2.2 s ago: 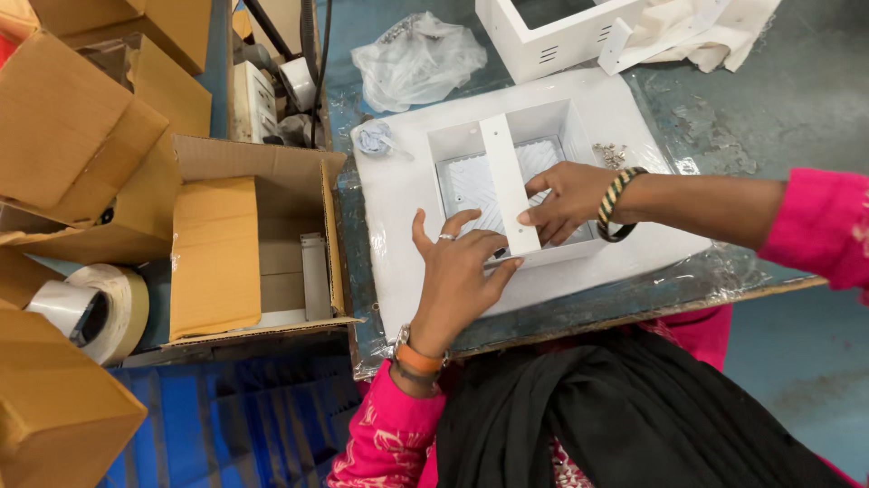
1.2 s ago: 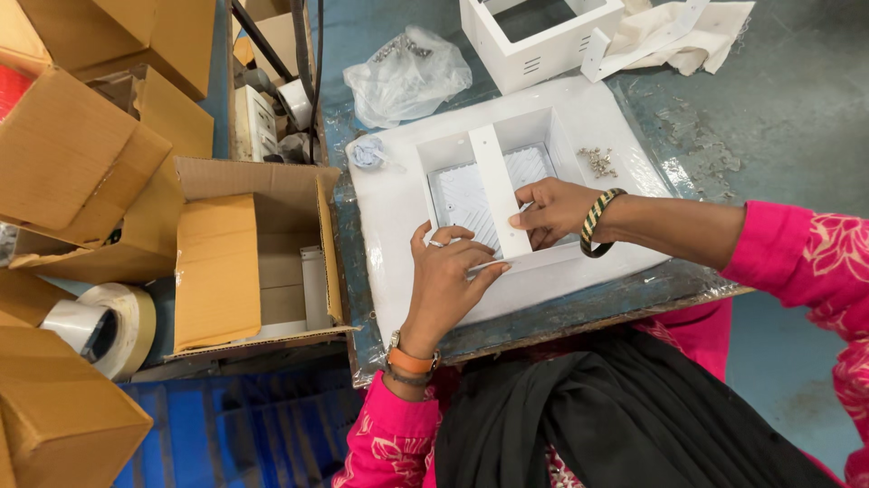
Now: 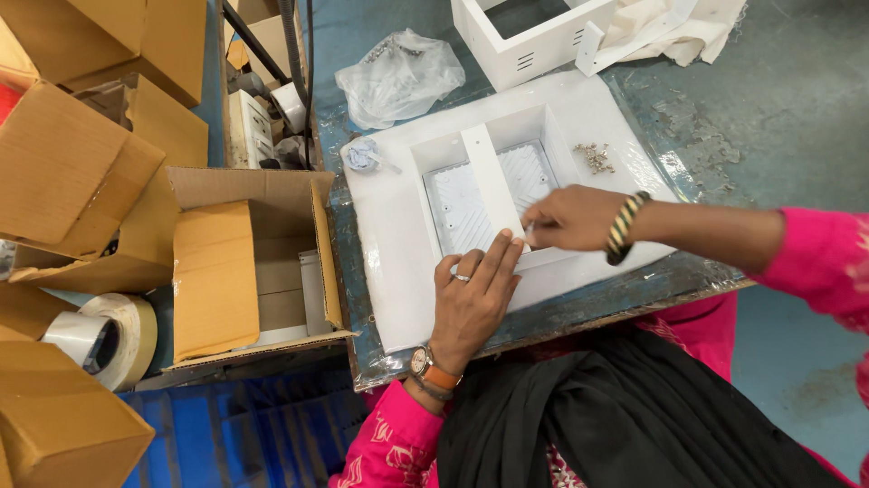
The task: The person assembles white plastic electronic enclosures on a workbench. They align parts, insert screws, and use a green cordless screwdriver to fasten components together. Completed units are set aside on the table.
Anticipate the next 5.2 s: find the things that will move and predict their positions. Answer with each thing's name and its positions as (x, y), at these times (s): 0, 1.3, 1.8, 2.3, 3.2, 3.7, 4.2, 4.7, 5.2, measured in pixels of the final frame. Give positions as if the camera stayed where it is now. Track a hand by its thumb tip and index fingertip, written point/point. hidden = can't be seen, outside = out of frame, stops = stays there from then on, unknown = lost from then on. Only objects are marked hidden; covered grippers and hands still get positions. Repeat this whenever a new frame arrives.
white plastic enclosure with panel: (492, 198) (492, 164) (510, 168) (518, 178) (507, 167) (516, 170) (515, 174) (511, 178) (514, 169)
white mounting bracket strip: (493, 186) (477, 142) hidden hidden hidden hidden hidden hidden hidden
left hand: (514, 277)/(516, 240) (492, 240)/(490, 169) (474, 228)/(466, 125) (490, 234)/(480, 143) (487, 219)/(474, 126) (487, 216)/(473, 145) (493, 226)/(476, 148) (493, 224)/(481, 132) (494, 216)/(481, 120)
right hand: (531, 243)/(527, 231) (686, 5)/(687, 2) (593, 156)/(595, 153) (597, 140)/(600, 137) (489, 144)/(482, 135) (493, 153)/(486, 148) (496, 159)/(492, 150) (507, 161)/(491, 156) (526, 164)/(486, 151)

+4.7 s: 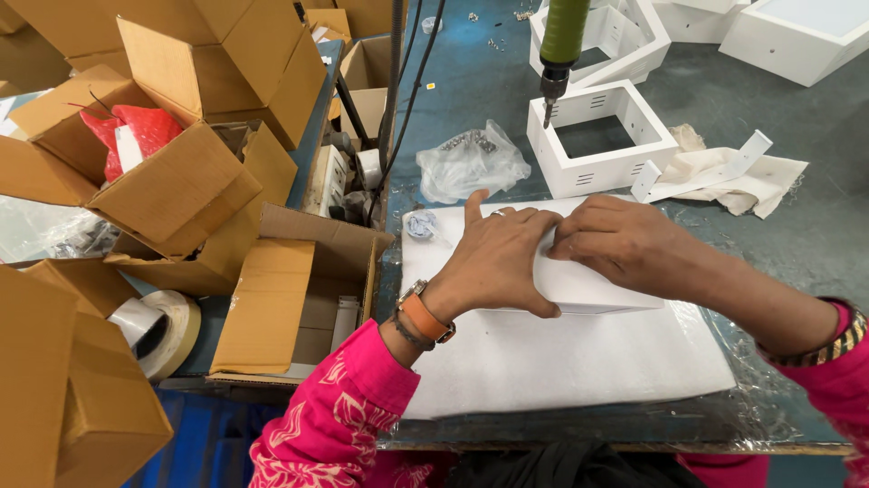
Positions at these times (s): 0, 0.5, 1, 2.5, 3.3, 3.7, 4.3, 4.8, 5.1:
white plastic enclosure with panel: (577, 278) (582, 271) (584, 270) (599, 264) (602, 263) (597, 266) (586, 317) (680, 305) (626, 334)
green electric screwdriver: (562, 38) (562, 38) (562, 38) (743, 105) (732, 107) (609, 90) (578, 89) stops
small metal screw: hidden hidden (549, 260) (571, 250) (572, 252) (565, 252) (546, 336) hidden hidden
left hand: (552, 316)/(556, 230) (555, 309)/(558, 220) (550, 318)/(549, 232) (569, 304)/(571, 215) (569, 305)/(572, 217) (567, 304)/(560, 224) (564, 368)/(555, 290) (580, 396)/(510, 268) (585, 448)/(503, 294)
right hand: (576, 262)/(562, 254) (596, 269)/(560, 249) outside outside/(663, 125) outside/(651, 175) (711, 29)/(564, 98) (669, 137)/(683, 79) (737, 321)/(706, 275) (668, 359)/(743, 281)

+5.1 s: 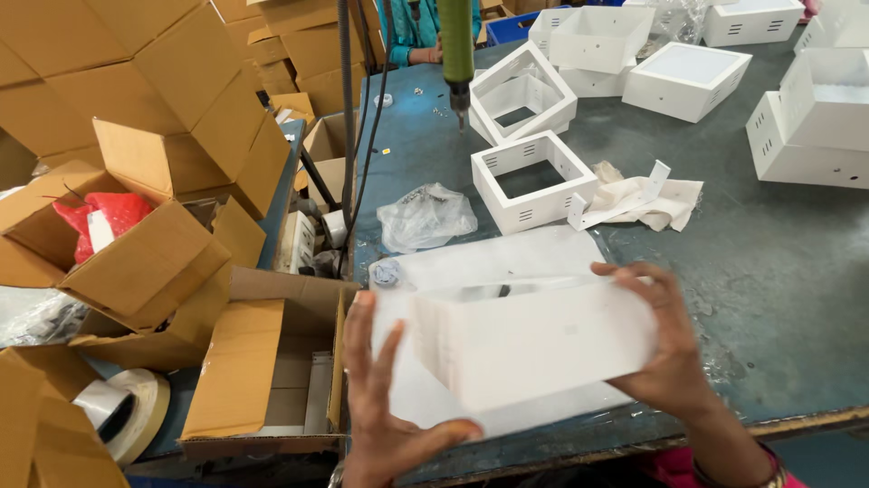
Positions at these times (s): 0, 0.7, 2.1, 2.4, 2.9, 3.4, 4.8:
white plastic enclosure with panel: (536, 339) (521, 322) (528, 315) (525, 314) (521, 316) (523, 305) (522, 292)
left hand: (497, 441)/(403, 312) (521, 380)/(494, 280) (514, 366)/(493, 292) (514, 365)/(493, 287) (513, 355)/(486, 289) (513, 350)/(488, 280) (510, 343)/(485, 267)
right hand: (576, 356)/(612, 278) (540, 371)/(549, 263) (609, 296)/(607, 287) (596, 260)/(591, 257) (521, 304)/(496, 299) (524, 312)/(497, 295) unknown

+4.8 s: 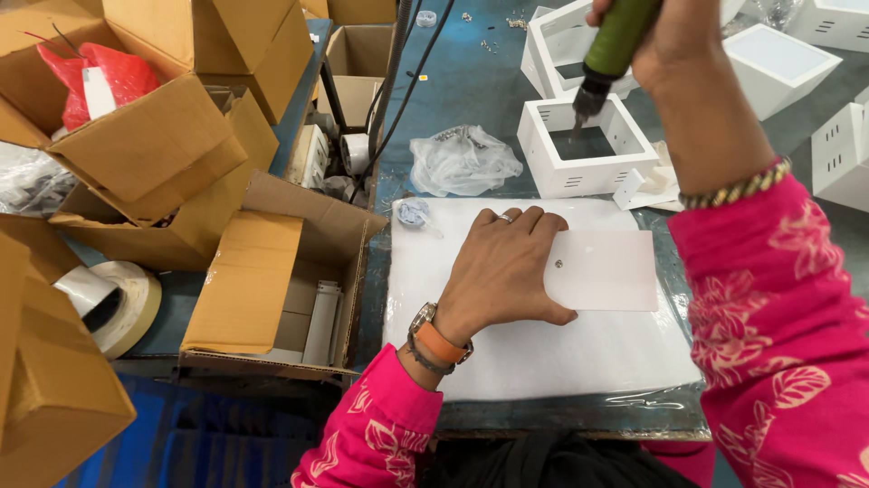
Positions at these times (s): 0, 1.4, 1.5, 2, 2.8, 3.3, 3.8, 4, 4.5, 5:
white plastic enclosure with panel: (591, 270) (591, 265) (590, 263) (593, 264) (542, 334) (520, 329) (520, 328) (520, 328) (520, 328) (536, 326)
white mounting bracket strip: hidden hidden hidden hidden (538, 320) (516, 317) (519, 329) (519, 329) (519, 329) (534, 324)
green electric screwdriver: hidden (712, 186) (713, 183) (701, 178) (739, 124) (730, 215) (758, 374) (760, 332) (741, 332) (818, 254)
left hand: (565, 320)/(555, 233) (569, 311)/(557, 227) (570, 310)/(558, 221) (567, 310)/(560, 213) (541, 400)/(562, 377) (549, 410)/(532, 381) (693, 481)/(668, 475) (662, 395)/(635, 387) (636, 354)/(614, 344) (533, 397)/(513, 379)

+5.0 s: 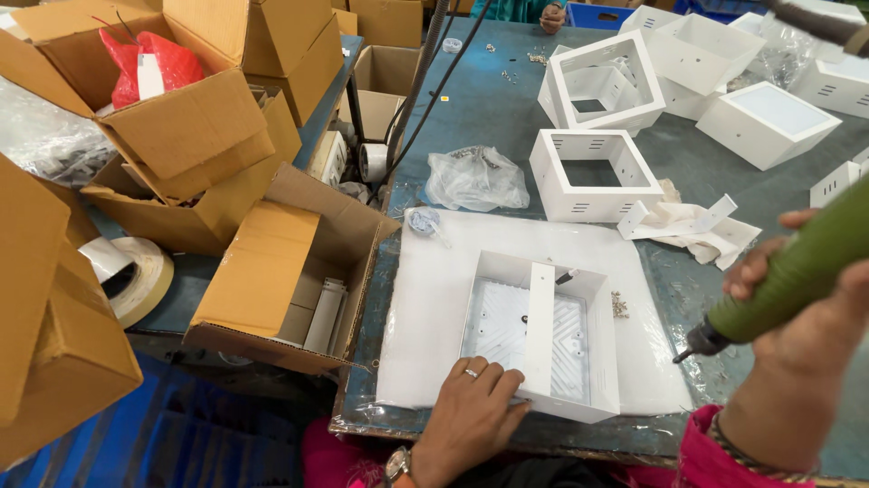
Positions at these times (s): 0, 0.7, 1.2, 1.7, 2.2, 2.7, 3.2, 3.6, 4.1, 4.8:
white plastic enclosure with panel: (539, 335) (540, 335) (541, 333) (538, 333) (537, 338) (533, 336) (575, 327) (580, 331) (624, 349) (540, 322)
green electric screwdriver: (794, 274) (785, 129) (736, 101) (638, 40) stops
left hand: (531, 406)/(513, 387) (533, 401)/(506, 398) (539, 408)/(498, 401) (543, 404)/(500, 396) (538, 413)/(499, 402) (536, 397)/(507, 382) (548, 289)/(524, 306) (574, 291)/(524, 312) (473, 241)/(484, 292) (515, 276)/(530, 291)
right hand: (865, 286)/(785, 253) (761, 173)/(739, 143) (664, 236)/(665, 190) (641, 288)/(640, 267) (611, 332)/(607, 318) (599, 336)/(597, 319) (627, 339)/(617, 296) (626, 336)/(618, 296) (656, 362)/(651, 306) (559, 398)/(598, 294)

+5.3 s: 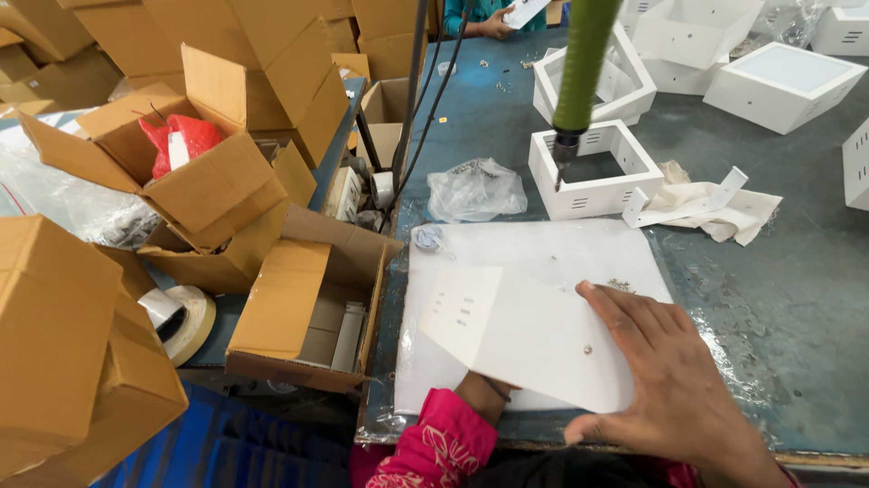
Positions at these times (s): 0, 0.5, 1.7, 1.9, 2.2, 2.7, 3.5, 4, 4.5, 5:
white plastic enclosure with panel: (532, 335) (577, 329) (572, 295) (574, 299) (576, 303) (576, 306) (575, 306) (567, 344) (564, 298) (565, 304)
green electric screwdriver: (581, 75) (581, 75) (581, 75) (563, 85) (608, 139) (554, 178) (568, 130) (648, 91) (561, 22) (561, 22)
small metal screw: (588, 350) (647, 346) (545, 290) (547, 289) (546, 295) (546, 296) (542, 296) (528, 339) hidden hidden
left hand: (507, 286)/(526, 280) (482, 268)/(494, 246) (566, 360)/(541, 258) (564, 363)/(539, 259) (556, 355)/(538, 268) (556, 350)/(538, 265) (552, 349)/(539, 265) (536, 379)/(522, 294) (478, 352)/(419, 271) (562, 362)/(552, 265)
right hand: (567, 426)/(592, 289) (616, 396)/(641, 288) (648, 28)/outside (621, 12)/(590, 37) (738, 33)/(654, 68) (760, 183)/(634, 144) (703, 95)/(583, 129) (729, 125)/(690, 71) (627, 364)/(651, 262) (557, 354)/(553, 250)

